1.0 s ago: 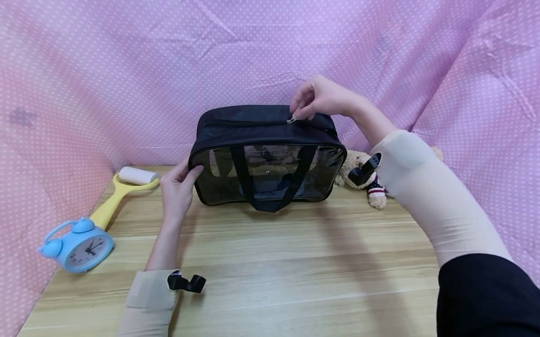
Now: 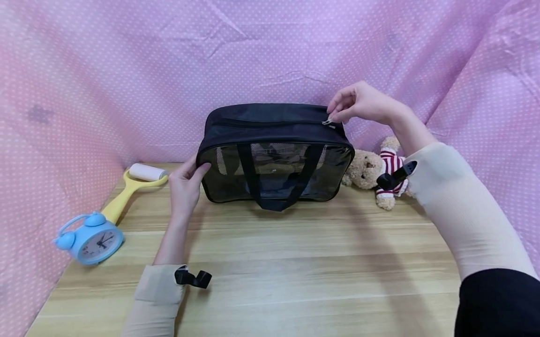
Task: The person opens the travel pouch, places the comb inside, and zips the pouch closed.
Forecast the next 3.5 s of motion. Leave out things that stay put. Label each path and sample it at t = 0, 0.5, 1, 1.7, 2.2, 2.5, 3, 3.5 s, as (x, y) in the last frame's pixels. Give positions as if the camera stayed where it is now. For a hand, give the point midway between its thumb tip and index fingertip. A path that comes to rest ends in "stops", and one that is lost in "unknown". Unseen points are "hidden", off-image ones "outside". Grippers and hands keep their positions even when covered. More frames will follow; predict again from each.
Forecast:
right hand: (329, 115) (343, 119) (351, 124) (354, 127) (356, 137) (354, 144) (347, 153) (346, 158)

